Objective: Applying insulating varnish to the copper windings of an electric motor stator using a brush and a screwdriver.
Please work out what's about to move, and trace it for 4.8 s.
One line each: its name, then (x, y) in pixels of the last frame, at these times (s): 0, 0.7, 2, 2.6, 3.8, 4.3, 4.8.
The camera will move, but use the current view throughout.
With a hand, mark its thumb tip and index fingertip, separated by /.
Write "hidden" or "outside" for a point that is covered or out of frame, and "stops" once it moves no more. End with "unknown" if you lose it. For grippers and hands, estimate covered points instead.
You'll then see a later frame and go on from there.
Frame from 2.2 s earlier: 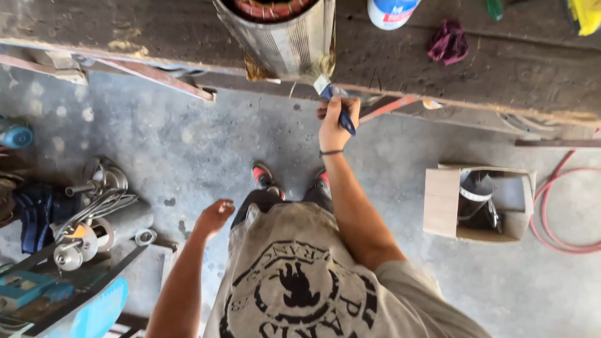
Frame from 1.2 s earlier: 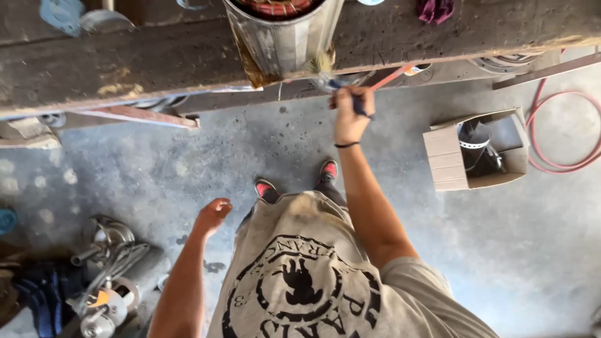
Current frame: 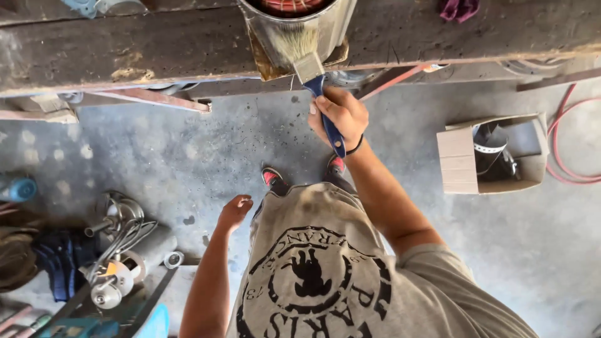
blue-handled paintbrush: (316, 86) (303, 99) (280, 91) (271, 96) (235, 71) (217, 54) (194, 37)
left hand: (252, 199)/(250, 195) (242, 193)/(241, 189) (244, 198)/(244, 194) (241, 200)/(242, 196) (203, 122)/(215, 116) (187, 116)/(203, 116) (180, 114)/(194, 116)
right hand: (313, 102)/(314, 100) (302, 110)/(306, 108) (278, 109)/(282, 109) (271, 113)/(277, 111) (223, 89)/(221, 81) (199, 60)/(199, 58) (177, 42)/(176, 39)

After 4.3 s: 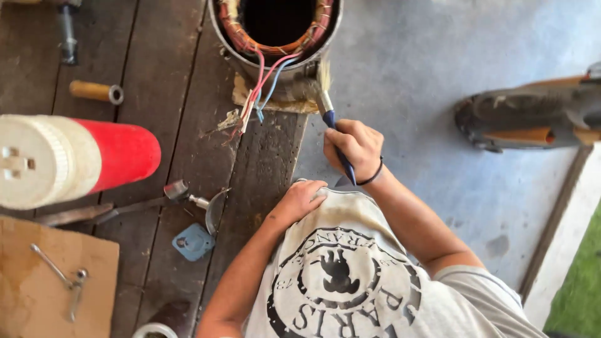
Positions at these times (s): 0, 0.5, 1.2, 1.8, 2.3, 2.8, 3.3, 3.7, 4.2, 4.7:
blue-handled paintbrush: (330, 117) (312, 129) (307, 135) (286, 109) (272, 110) (272, 109) (296, 117) (311, 118) (324, 119) (426, 34)
left hand: (326, 197)/(328, 185) (326, 200)/(330, 189) (324, 209)/(329, 199) (324, 208)/(329, 198) (323, 205)/(328, 197) (323, 206)/(329, 197) (324, 206)/(328, 198) (324, 205)/(328, 197) (324, 203)/(329, 195) (325, 195)/(328, 185)
right hand: (326, 137)/(327, 135) (309, 148)/(309, 146) (305, 143)/(310, 142) (286, 145)/(287, 137) (268, 138)/(271, 133) (270, 136)/(274, 134) (297, 138)/(301, 138) (311, 138)/(313, 136) (321, 138)/(321, 136) (446, 28)/(443, 38)

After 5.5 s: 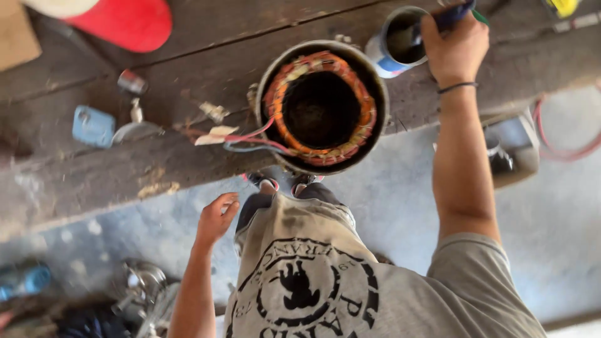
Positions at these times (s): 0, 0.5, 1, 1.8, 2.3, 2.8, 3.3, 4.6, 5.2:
blue-handled paintbrush: (434, 24) (481, 56) (295, 248) (262, 187) (297, 205) (395, 187) (424, 153) (454, 20) (474, 28)
blue and white tin can: (401, 42) (401, 42) (401, 42) (401, 42) (401, 42) (401, 42) (401, 42) (401, 42) (432, 41)
left hand: (237, 202)/(238, 195) (245, 186)/(248, 182) (232, 198)/(241, 193) (224, 212)/(234, 208) (231, 219)/(242, 211) (262, 219)/(260, 212) (286, 207)/(285, 204) (423, 136)/(396, 121) (459, 45)/(433, 24)
right hand: (427, 20)/(433, 22) (501, 62)/(494, 64) (279, 286)/(282, 270) (256, 200)/(259, 197) (291, 222)/(297, 218) (420, 202)/(416, 200) (439, 150)/(437, 156) (440, 27)/(445, 25) (471, 36)/(474, 29)

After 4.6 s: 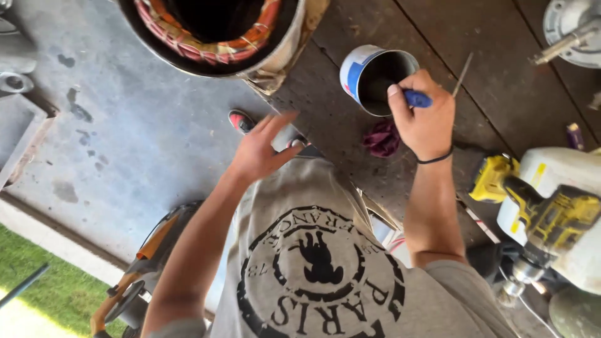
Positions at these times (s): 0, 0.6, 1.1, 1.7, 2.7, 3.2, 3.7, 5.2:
blue-handled paintbrush: (406, 97) (410, 125) (409, 127) (322, 111) (328, 118) (305, 126) (333, 108) (353, 81)
blue and white tin can: (377, 80) (378, 98) (334, 115) (234, 134) (230, 130) (234, 130) (229, 124) (234, 129)
left hand: (295, 153)/(293, 117) (389, 123)/(393, 80) (340, 139)/(330, 97) (258, 164)/(198, 133) stops
right hand: (393, 89)/(398, 93) (402, 127)/(410, 125) (431, 117)/(432, 125) (327, 123)/(331, 124) (333, 140)/(337, 135) (335, 148)/(332, 137) (339, 127)/(344, 122) (364, 84)/(370, 76)

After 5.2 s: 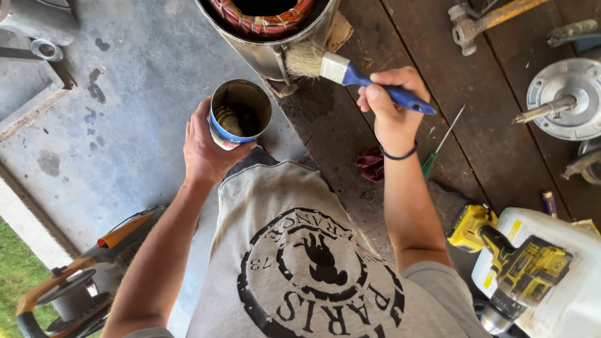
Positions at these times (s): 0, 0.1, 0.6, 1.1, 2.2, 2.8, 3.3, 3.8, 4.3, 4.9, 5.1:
blue-handled paintbrush: (355, 77) (353, 66) (347, 78) (334, 88) (330, 97) (349, 73) (361, 56) (346, 61) (362, 48) (392, 64) (406, 122)
blue and white tin can: (239, 114) (238, 111) (242, 111) (248, 117) (272, 120) (274, 121) (271, 121) (271, 125) (267, 123) (294, 118) (299, 123)
left hand: (255, 145)/(207, 96) (255, 146)/(208, 99) (259, 144)/(213, 97) (264, 149)/(218, 103) (282, 148)/(247, 101) (283, 150)/(251, 100) (276, 152)/(249, 105) (278, 155)/(249, 107) (276, 152)/(244, 105) (295, 148)/(271, 96) (297, 151)/(285, 99)
right hand: (364, 82)/(371, 76) (367, 79)/(373, 73) (353, 88)/(361, 84) (339, 108)/(344, 103) (331, 111)/(334, 107) (357, 75)/(358, 81) (372, 58)/(372, 64) (357, 58)/(359, 64) (372, 44)/(372, 50) (413, 57)/(411, 63) (438, 108)/(433, 116)

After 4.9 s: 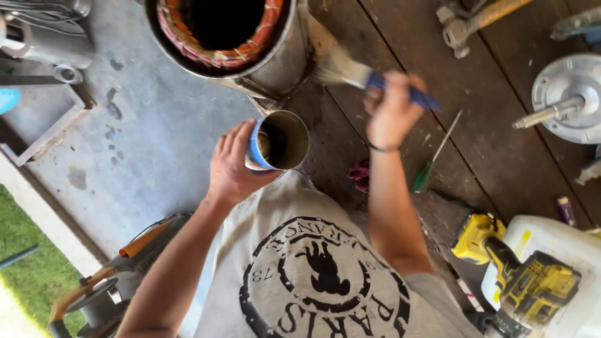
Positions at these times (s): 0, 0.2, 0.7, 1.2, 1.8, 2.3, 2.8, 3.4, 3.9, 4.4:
blue-handled paintbrush: (374, 81) (389, 141) (325, 168) (376, 55) (352, 40) (344, 59) (365, 64) (365, 33) (353, 57) (347, 58)
blue and white tin can: (277, 141) (283, 146) (294, 142) (274, 135) (271, 131) (264, 136) (247, 132) stops
left hand: (280, 170)/(252, 122) (283, 172)/(265, 125) (301, 163)/(287, 132) (282, 162)/(246, 120) (282, 161)/(241, 112) (276, 166)/(232, 120) (262, 162)/(213, 120) stops
right hand: (394, 73)/(394, 78) (420, 127)/(417, 133) (309, 161)/(319, 162) (414, 49)/(398, 65) (383, 20)/(373, 50) (364, 51)/(362, 75) (400, 53)/(388, 76) (399, 18)/(396, 50) (350, 74)/(357, 72) (351, 72)/(360, 64)

